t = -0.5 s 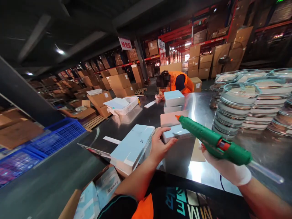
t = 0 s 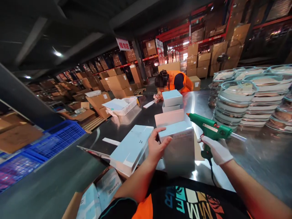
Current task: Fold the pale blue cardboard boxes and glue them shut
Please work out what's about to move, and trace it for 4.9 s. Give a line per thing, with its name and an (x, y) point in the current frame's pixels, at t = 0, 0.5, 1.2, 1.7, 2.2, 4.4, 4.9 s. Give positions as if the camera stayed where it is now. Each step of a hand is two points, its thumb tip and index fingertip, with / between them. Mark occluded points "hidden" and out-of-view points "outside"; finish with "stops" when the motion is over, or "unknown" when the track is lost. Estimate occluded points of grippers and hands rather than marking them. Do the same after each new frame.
pale blue cardboard box: (178, 146) (186, 151) (182, 150) (177, 127) (190, 148) (176, 144) (176, 145)
green hot glue gun: (211, 129) (213, 150) (213, 150) (213, 150) (213, 150) hidden (206, 146)
round glass container with blue-rimmed lid: (237, 91) (237, 91) (237, 91) (248, 84) (192, 133) hidden hidden
left hand: (171, 136)/(165, 129) (176, 135)/(174, 131) (180, 148)/(183, 129) (165, 137)/(154, 126) (178, 158)/(169, 143) (173, 144)/(167, 138) (166, 140)/(165, 135)
right hand: (199, 135)/(201, 139) (200, 127)/(194, 122) (198, 132)/(197, 111) (238, 86)/(246, 90) (200, 125)/(200, 125) unknown

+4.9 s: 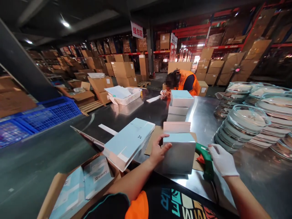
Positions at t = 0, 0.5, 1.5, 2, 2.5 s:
pale blue cardboard box: (178, 150) (179, 154) (184, 91) stops
pale blue cardboard box: (130, 139) (130, 139) (133, 140) (160, 130) hidden
left hand: (171, 144)/(168, 137) (174, 150)/(173, 142) (129, 133)/(124, 130) (144, 128)/(143, 131) unknown
right hand: (206, 145)/(206, 147) (190, 153)/(189, 147) (196, 77)/(192, 81) (181, 135)/(179, 129) unknown

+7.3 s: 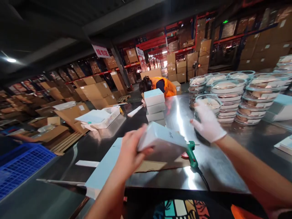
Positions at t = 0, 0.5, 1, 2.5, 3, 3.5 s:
pale blue cardboard box: (162, 144) (159, 130) (173, 145) (160, 154) stops
round glass container with blue-rimmed lid: (209, 104) (219, 92) hidden hidden hidden hidden
left hand: (153, 147)/(147, 127) (151, 150)/(139, 139) (168, 170)/(157, 154) (156, 153)/(152, 146) (157, 153)/(153, 146) (154, 153)/(153, 146)
right hand: (189, 120)/(191, 106) (211, 93)/(212, 98) (182, 137)/(180, 124) unknown

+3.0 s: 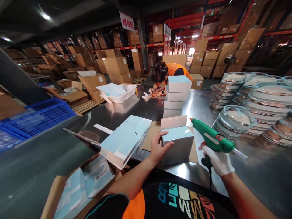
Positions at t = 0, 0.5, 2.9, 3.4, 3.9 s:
pale blue cardboard box: (177, 144) (178, 144) (178, 80) stops
pale blue cardboard box: (127, 136) (127, 136) hidden (152, 129) (180, 138)

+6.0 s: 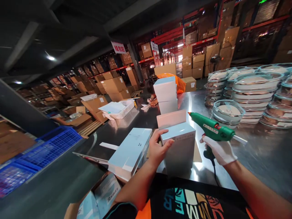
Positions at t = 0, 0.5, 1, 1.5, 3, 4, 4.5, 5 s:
pale blue cardboard box: (178, 146) (184, 153) (179, 149) (164, 114) (174, 144) stops
green hot glue gun: hidden (204, 142) (204, 142) (204, 142) (204, 142) (195, 146) (201, 131) (195, 150)
left hand: (173, 138)/(168, 132) (173, 138)/(171, 133) (176, 147)/(177, 135) (157, 131)/(141, 118) (169, 152)/(165, 141) (168, 141)/(164, 137) stops

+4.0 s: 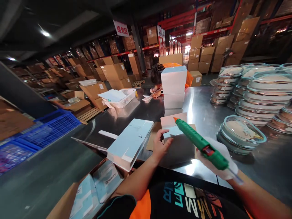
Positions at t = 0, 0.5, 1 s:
green hot glue gun: (202, 145) (211, 130) (201, 148)

